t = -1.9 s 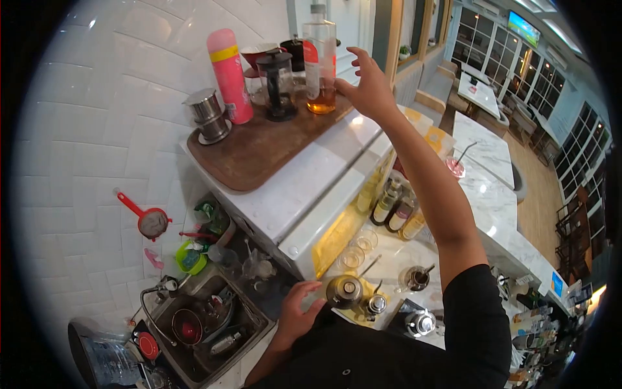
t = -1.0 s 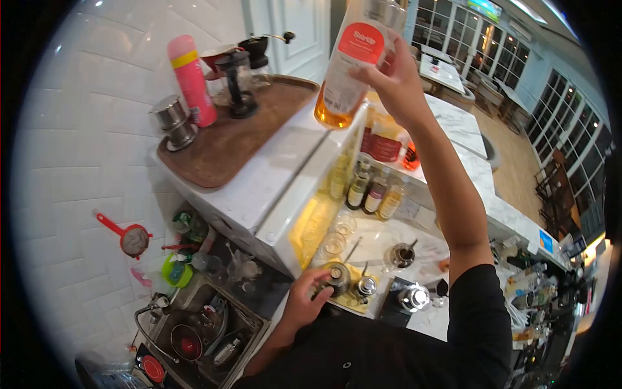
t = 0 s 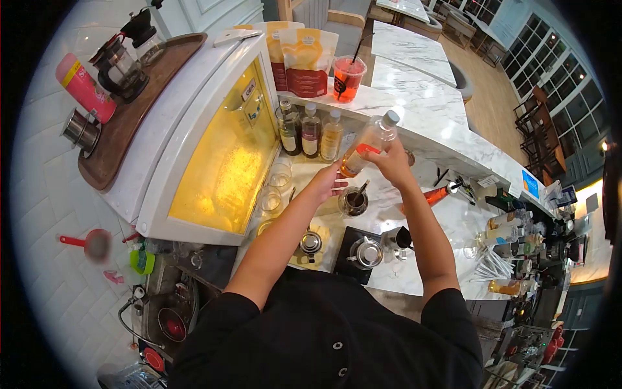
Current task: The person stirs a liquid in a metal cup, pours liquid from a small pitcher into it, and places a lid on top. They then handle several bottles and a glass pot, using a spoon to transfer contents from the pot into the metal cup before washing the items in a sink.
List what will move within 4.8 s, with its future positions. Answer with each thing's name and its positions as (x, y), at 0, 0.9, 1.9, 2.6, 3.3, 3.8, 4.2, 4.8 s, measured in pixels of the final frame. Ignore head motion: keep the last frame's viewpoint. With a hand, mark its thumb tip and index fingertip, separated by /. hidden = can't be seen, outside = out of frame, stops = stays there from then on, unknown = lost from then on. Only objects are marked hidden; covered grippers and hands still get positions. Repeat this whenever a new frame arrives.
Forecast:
clear syrup bottle with red label: (367, 147) (353, 141) stops
round metal lid: (368, 254) (368, 254) (368, 252) (387, 254) (384, 269) stops
dark metal spoon: hidden hidden (412, 248) (412, 248) (412, 248) (412, 248) (419, 247) (380, 260)
left hand: (340, 155)/(346, 165) (325, 169)/(321, 171) (331, 244)/(333, 237) (338, 254)/(340, 245) (342, 247)/(343, 240) (344, 253)/(343, 243) (346, 252)/(346, 242) (351, 256)/(350, 247)
right hand: (363, 152)/(373, 125) (350, 147)/(360, 129) (365, 268)/(379, 239) (379, 262)/(396, 244) (379, 278)/(386, 263) (412, 252)/(419, 247) (426, 257)/(427, 251) (389, 274)/(385, 267)

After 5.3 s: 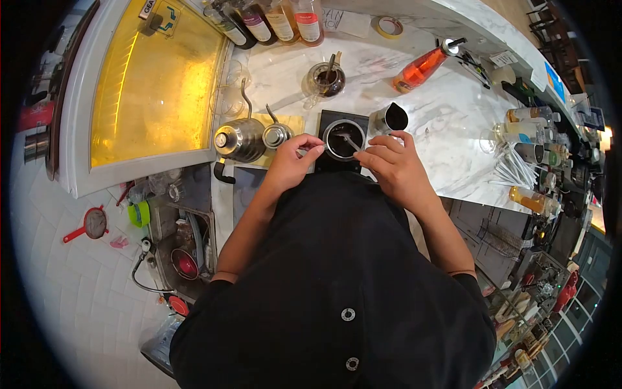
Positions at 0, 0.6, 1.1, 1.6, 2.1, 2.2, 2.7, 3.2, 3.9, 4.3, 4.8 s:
dark metal spoon: (352, 144) (355, 145) (352, 145) (378, 131) (409, 127) (404, 132) stops
glass teapot: (326, 79) (326, 79) (326, 79) (326, 79) (326, 79) (326, 79) (325, 80) (323, 81) (344, 103) (348, 128) (350, 139)
long silver spoon: (330, 65) (330, 65) (330, 65) (330, 65) (330, 65) (330, 65) (330, 65) (332, 65) (369, 119) (362, 140) (351, 164)
left hand: (322, 147)/(322, 143) (321, 146)/(321, 143) (322, 146)/(323, 141) (310, 131)/(308, 117) (315, 94)/(312, 87) (319, 92)/(310, 86) (317, 90)/(311, 97) (314, 84)/(315, 94) (307, 135)/(314, 143) (316, 161)/(312, 164) (316, 173)/(312, 169)
right hand: (370, 163)/(361, 154) (374, 167)/(364, 157) (368, 167)/(362, 157) (419, 149)/(412, 142) (418, 127)/(416, 128) (411, 127)/(410, 128) (400, 136)/(412, 128) (417, 131)/(437, 120) (370, 120)/(393, 77) (362, 149)/(396, 104) (355, 179)/(360, 169)

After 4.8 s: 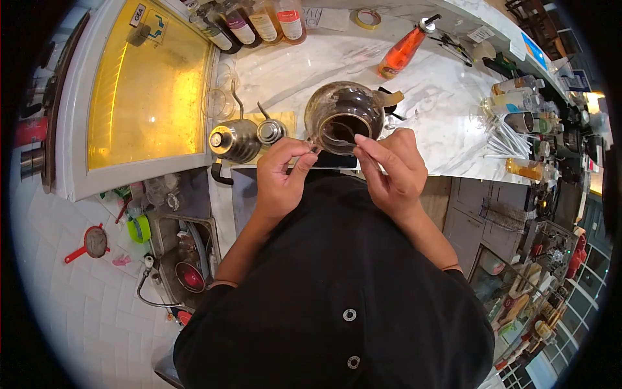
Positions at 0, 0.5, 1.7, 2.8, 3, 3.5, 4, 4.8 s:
glass teapot: (344, 117) (321, 115) (293, 81) (271, 80) (269, 78) (282, 82) (289, 82) (293, 82)
long silver spoon: (348, 134) (322, 140) (295, 116) (265, 112) (277, 112) (299, 112) (322, 107) (363, 143)
left hand: (314, 153)/(310, 151) (295, 153)/(286, 150) (265, 116)/(255, 113) (245, 115)/(238, 111) (244, 114)/(237, 110) (257, 115)/(246, 113) (265, 113)/(256, 111) (267, 108)/(260, 106)
right hand: (354, 150)/(358, 137) (332, 157)/(331, 142) (305, 125)/(295, 106) (283, 129)/(266, 111) (289, 125)/(273, 107) (300, 110)/(292, 105) (331, 102)/(320, 96) (358, 136)/(355, 123)

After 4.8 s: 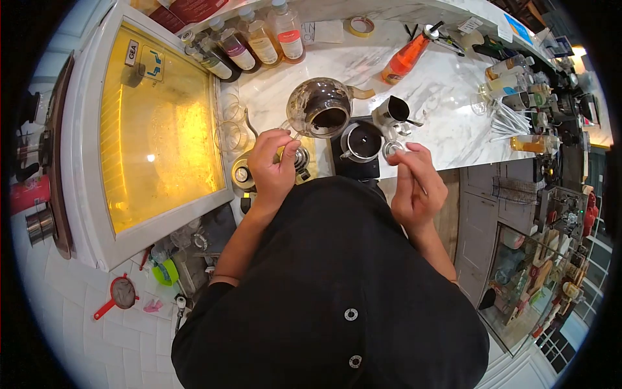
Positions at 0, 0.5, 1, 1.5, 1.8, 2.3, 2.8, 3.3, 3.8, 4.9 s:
glass teapot: (320, 108) (324, 117) (322, 116) (326, 113) (327, 113) (328, 114) (324, 112) (334, 117) (338, 118) (327, 125)
long silver spoon: (406, 163) (340, 150) (335, 144) (333, 146) (333, 146) (341, 140) (340, 142) (354, 154) (367, 144) (400, 143)
left hand: (298, 138)/(290, 137) (304, 153)/(291, 149) (302, 152)/(291, 151) (305, 148)/(294, 147) (306, 148)/(294, 147) (309, 149)/(298, 147) (305, 148)/(293, 146) (314, 152)/(300, 150) (317, 151)/(304, 149) (302, 154)/(297, 157)
right hand: (399, 157)/(398, 147) (349, 162)/(342, 148) (347, 158)/(339, 145) (353, 159)/(342, 147) (352, 161)/(341, 149) (356, 158)/(347, 145) (357, 159)/(348, 145) (356, 158)/(351, 146) (370, 138)/(356, 135) (412, 169)/(414, 157)

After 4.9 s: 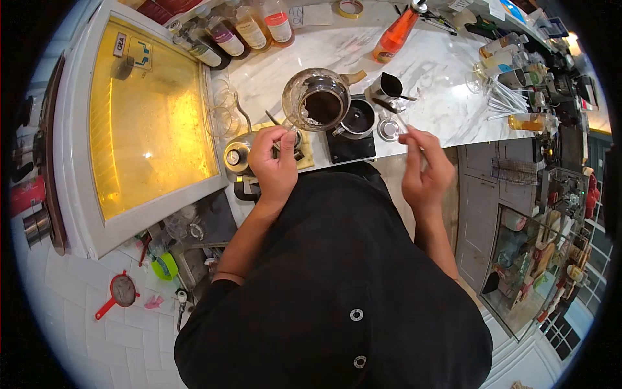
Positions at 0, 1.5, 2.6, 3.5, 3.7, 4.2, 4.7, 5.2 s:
glass teapot: (316, 99) (319, 120) (335, 83) (316, 85) (318, 88) (344, 87) (342, 85) (348, 82)
long silver spoon: (393, 112) (343, 143) (360, 96) (379, 109) (389, 90) (366, 102) (366, 111) (370, 104)
left hand: (292, 130)/(287, 133) (302, 157)/(287, 156) (321, 119)/(309, 120) (301, 117)/(296, 120) (301, 121)/(298, 122) (334, 123)/(320, 126) (330, 120)/(319, 122) (333, 117)/(322, 119)
right hand: (407, 138)/(408, 125) (358, 158)/(348, 146) (376, 90)/(359, 92) (395, 121)/(389, 110) (410, 112)/(405, 95) (384, 116)/(374, 104) (381, 121)/(373, 106) (387, 116)/(380, 99)

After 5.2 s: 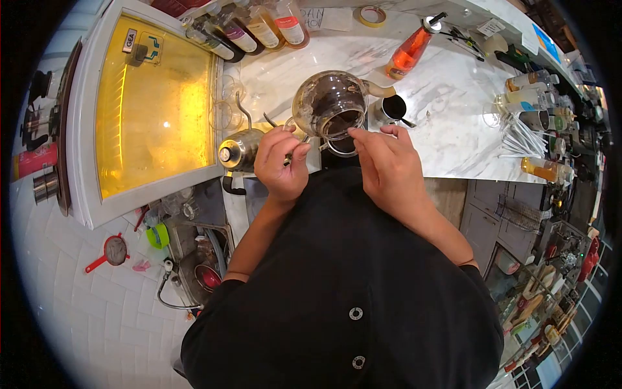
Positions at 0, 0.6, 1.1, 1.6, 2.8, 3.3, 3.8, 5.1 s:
glass teapot: (330, 104) (326, 103) (327, 105) (327, 108) (325, 107) (310, 101) (317, 104) (330, 111)
long silver spoon: (342, 133) (333, 121) (334, 126) (337, 141) (348, 128) (378, 134) (366, 125) (353, 134)
left hand: (309, 138)/(298, 139) (301, 136)/(293, 134) (304, 139)/(294, 136) (304, 142)/(293, 141) (306, 140)/(295, 140) (290, 134)/(282, 134) (297, 136)/(288, 136) (313, 146)/(299, 145)
right hand: (360, 148)/(352, 130) (354, 141)/(341, 127) (356, 151)/(342, 131) (360, 152)/(348, 140) (369, 127)/(354, 123) (399, 142)/(387, 135) (395, 149)/(387, 135) (370, 131)/(352, 128)

